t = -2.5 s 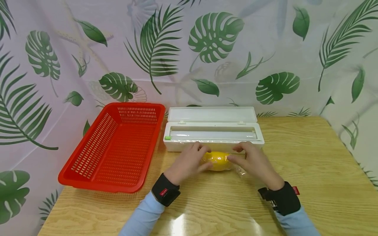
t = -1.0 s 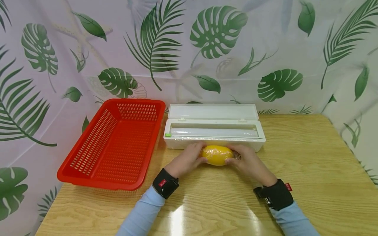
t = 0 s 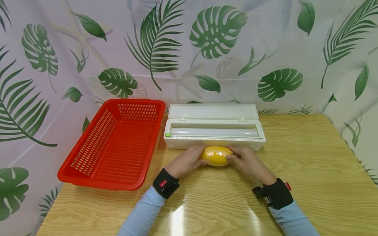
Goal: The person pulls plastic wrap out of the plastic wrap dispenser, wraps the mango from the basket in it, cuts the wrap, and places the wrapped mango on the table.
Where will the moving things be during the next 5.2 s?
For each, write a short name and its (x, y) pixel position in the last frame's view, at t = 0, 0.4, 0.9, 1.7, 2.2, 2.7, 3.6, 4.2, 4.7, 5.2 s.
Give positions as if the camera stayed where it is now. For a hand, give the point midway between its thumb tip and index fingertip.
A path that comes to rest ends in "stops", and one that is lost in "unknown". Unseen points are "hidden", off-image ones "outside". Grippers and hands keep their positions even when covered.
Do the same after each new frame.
clear plastic wrap sheet: (216, 153) (215, 154) (215, 155) (215, 156) (215, 157) (192, 160) stops
green slide cutter: (168, 135) (168, 135) (168, 135) (168, 135) (168, 135) (168, 135) hidden hidden (184, 135) (214, 136)
left hand: (213, 154) (213, 154) (211, 153) (210, 153) (209, 151) (184, 140) (177, 139) stops
right hand: (228, 150) (228, 150) (228, 150) (228, 151) (233, 150) (217, 144) (176, 135) (180, 134) (192, 135) (219, 136)

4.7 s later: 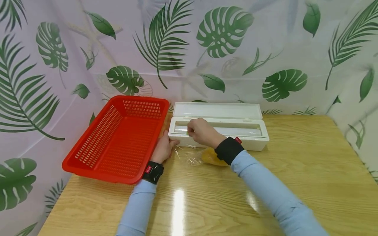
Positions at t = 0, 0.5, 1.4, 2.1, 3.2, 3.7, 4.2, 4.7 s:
clear plastic wrap sheet: (204, 156) (204, 156) (204, 156) (204, 156) (215, 156) (215, 153) (215, 152) (219, 156)
green slide cutter: (188, 133) (218, 135) (259, 136) (263, 134) stops
left hand: (183, 137) (183, 137) (183, 138) (183, 136) (183, 139) (183, 144) (180, 139) (219, 154)
right hand: (196, 133) (223, 135) (260, 137) (265, 136) (224, 155) (225, 150) stops

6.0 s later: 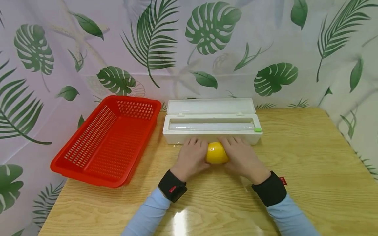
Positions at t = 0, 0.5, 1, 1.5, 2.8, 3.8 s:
yellow mango: (216, 153) (215, 150) (215, 148) (214, 146) (215, 142) (225, 149)
clear plastic wrap sheet: (216, 153) (215, 151) (214, 149) (213, 149) (215, 143) (225, 149)
left hand: (211, 152) (210, 144) (209, 140) (214, 138) (207, 125) (223, 148)
right hand: (223, 149) (223, 149) (222, 147) (220, 147) (223, 142) (232, 129)

